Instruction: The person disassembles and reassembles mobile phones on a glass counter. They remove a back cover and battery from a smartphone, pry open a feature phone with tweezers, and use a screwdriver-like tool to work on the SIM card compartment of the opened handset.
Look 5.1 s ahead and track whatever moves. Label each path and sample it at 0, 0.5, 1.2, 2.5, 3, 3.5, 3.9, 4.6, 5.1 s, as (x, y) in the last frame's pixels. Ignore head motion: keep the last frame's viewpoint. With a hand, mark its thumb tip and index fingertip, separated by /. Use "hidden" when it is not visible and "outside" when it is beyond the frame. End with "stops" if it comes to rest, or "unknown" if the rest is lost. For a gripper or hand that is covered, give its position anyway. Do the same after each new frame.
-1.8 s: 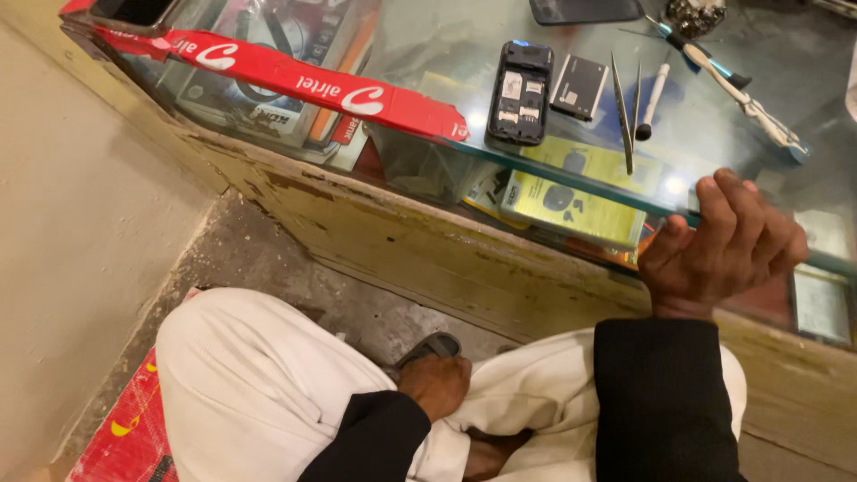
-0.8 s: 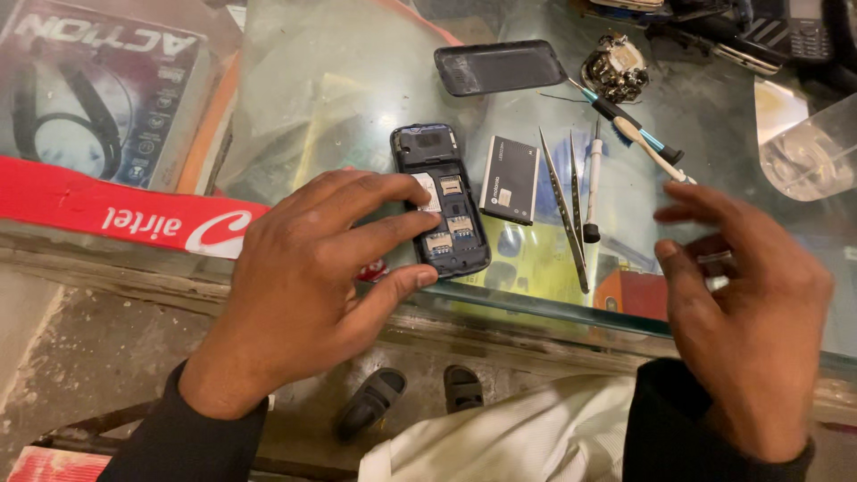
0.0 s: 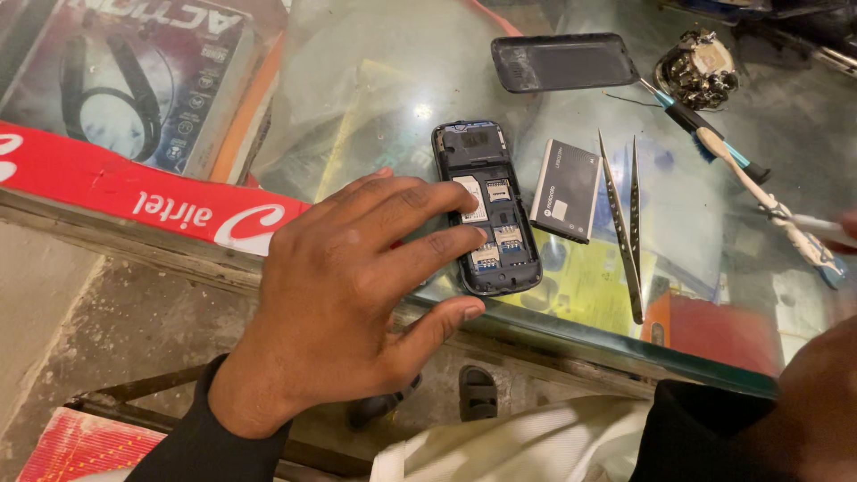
black feature phone with open back: (486, 208) (494, 217) (490, 202) (509, 192) (476, 212) stops
white screwdriver with black cap: (823, 229) (672, 392) (637, 376) (594, 370) (605, 377) (661, 265) (643, 246) (640, 237) (649, 246)
left hand: (477, 312)/(472, 238) (478, 311)/(467, 236) (472, 279)/(452, 216) (491, 266)/(459, 203) (477, 321)/(465, 248) (454, 317)/(472, 261) (466, 321)/(476, 263) (473, 318)/(480, 262) (475, 315)/(478, 264)
right hand: (812, 274)/(781, 259) (692, 359)/(631, 343) (669, 370)/(619, 346) (610, 392)/(632, 361) (690, 388)/(681, 340) (703, 272)/(675, 240) (659, 253)/(655, 235) (582, 229)/(602, 227) (587, 240)/(614, 237)

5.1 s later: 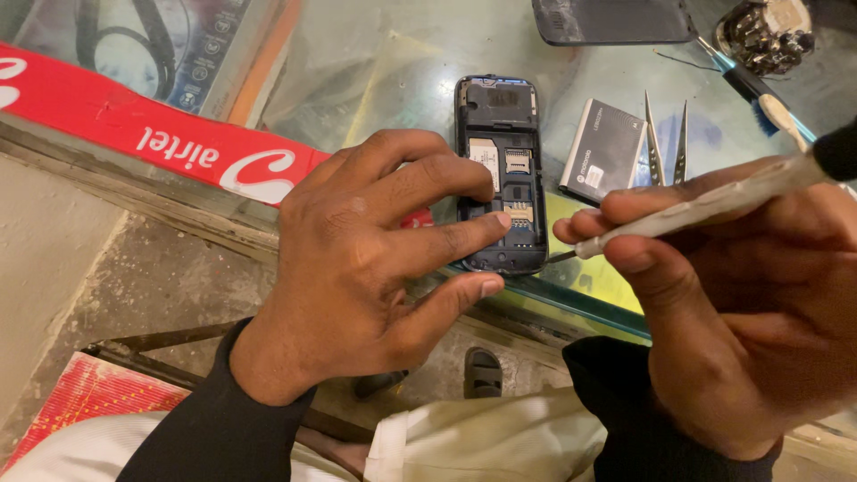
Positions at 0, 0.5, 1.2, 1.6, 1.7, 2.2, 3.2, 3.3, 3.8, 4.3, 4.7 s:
black feature phone with open back: (502, 175) (501, 175) (502, 171) (496, 152) (488, 135) stops
white screwdriver with black cap: (716, 202) (717, 195) (691, 137) (680, 124) (677, 135) (595, 189) (569, 210) (557, 210) (606, 169) (571, 197) (600, 184)
left hand: (491, 285)/(499, 231) (489, 286)/(500, 230) (507, 281)/(495, 226) (499, 255)/(490, 200) (499, 240)/(491, 187) (498, 234)/(492, 182) (500, 233)/(496, 180) (503, 235)/(497, 181) (503, 232)/(499, 179) stops
right hand: (625, 209)/(657, 207) (577, 223)/(638, 196) (607, 184)/outside (588, 175)/(616, 120) (587, 162)/(615, 131) (611, 173)/(602, 165) (645, 216)/(672, 205) (637, 207)/(656, 191) (673, 189)/(742, 162) (675, 204)/(757, 182) (627, 211)/(722, 176)

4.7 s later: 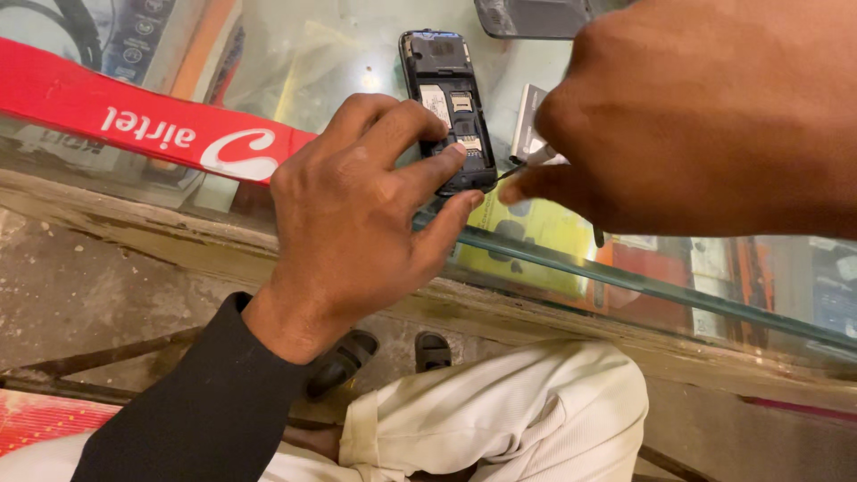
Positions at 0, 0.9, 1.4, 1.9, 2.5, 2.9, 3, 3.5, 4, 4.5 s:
white screwdriver with black cap: (538, 157) (512, 174) (508, 177) (512, 174) (595, 114) (556, 46) (571, 59) (563, 71) (558, 68) (567, 69)
right hand: (560, 177)/(625, 146) (610, 162)/(615, 152) (579, 172)/(617, 168) (595, 169)/(613, 155) (537, 143)/(520, 59) (523, 110)/(559, 13) (535, 120)/outside (530, 126)/outside (534, 123)/outside (523, 143)/outside

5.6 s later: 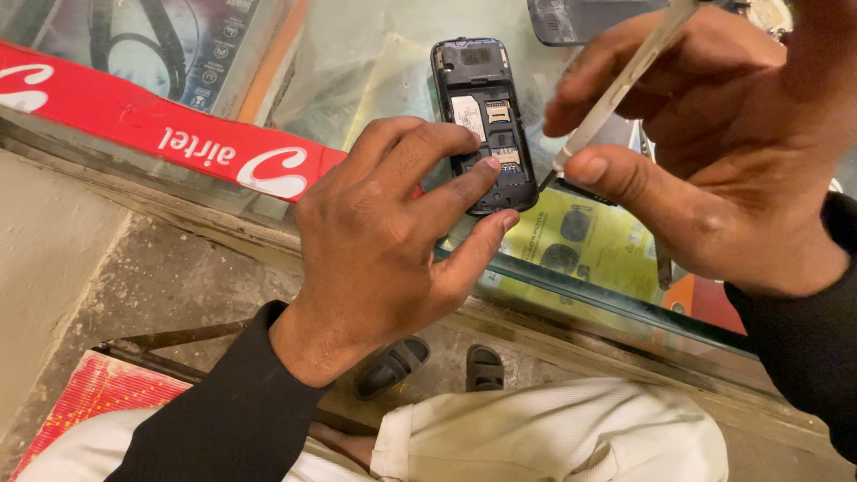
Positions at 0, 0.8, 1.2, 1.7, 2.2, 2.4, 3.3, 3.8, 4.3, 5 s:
white screwdriver with black cap: (624, 82) (620, 87) (623, 83) (624, 86) (629, 91) (634, 86) (646, 81) (595, 192) (541, 241) hidden
left hand: (500, 216)/(491, 172) (500, 215)/(491, 174) (499, 217)/(491, 174) (500, 218)/(492, 174) (501, 217)/(491, 174) (504, 215)/(496, 170) (497, 200)/(495, 184) (489, 207)/(489, 189) (481, 214)/(495, 196) (482, 222)/(487, 172)
right hand: (584, 137)/outside (574, 154)/outside (566, 144)/outside (584, 134)/outside (611, 128)/(630, 76) (611, 116)/(632, 64) (608, 112)/(632, 66) (611, 189)/(562, 151) (557, 207)/(507, 206) outside

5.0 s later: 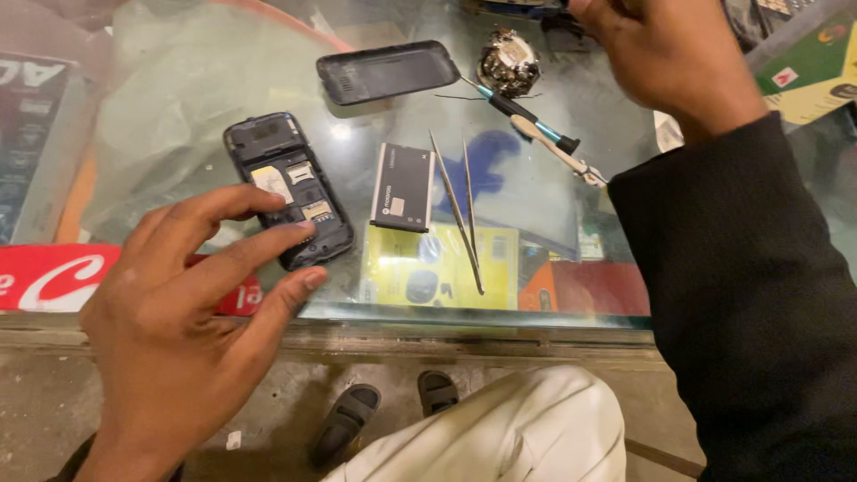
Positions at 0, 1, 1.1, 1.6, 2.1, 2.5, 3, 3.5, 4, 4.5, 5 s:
black feature phone with open back: (289, 190) (289, 189) (290, 189) (284, 177) (272, 179) stops
white screwdriver with black cap: hidden hidden hidden (323, 90) (359, 128) (363, 139) (364, 140) (349, 144) stops
left hand: (313, 272)/(300, 226) (294, 276)/(301, 236) (291, 271)/(302, 234) (288, 259)/(318, 225) (287, 258)/(313, 221) (287, 260)/(312, 221) (292, 261)/(316, 227) (286, 261)/(311, 231) stops

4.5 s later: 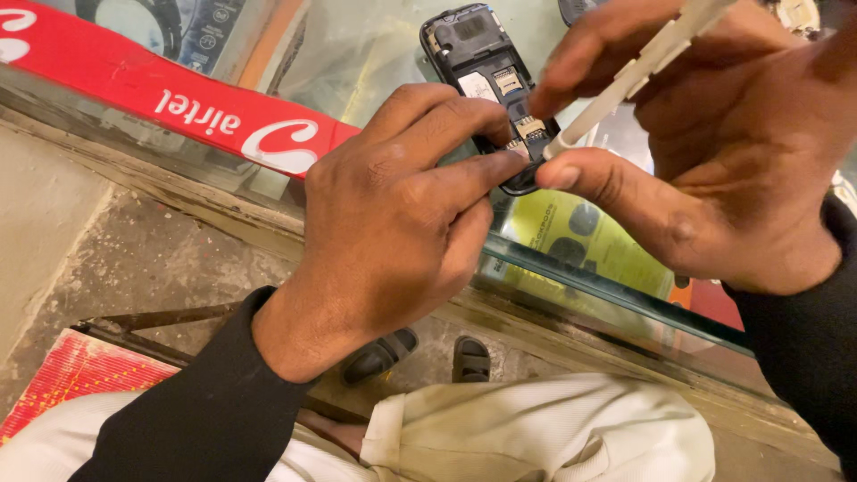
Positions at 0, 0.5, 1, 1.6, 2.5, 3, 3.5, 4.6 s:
left hand: (474, 194)/(510, 165) (472, 197)/(508, 165) (476, 196)/(511, 161) (496, 201)/(513, 164) stops
right hand: (558, 140)/(580, 93) (558, 138)/(576, 85) (537, 163)/(563, 58) (534, 161)/(568, 72) (538, 161)/(560, 76) (547, 162)/(571, 79) (565, 138)/(576, 86) (557, 154)/(597, 45)

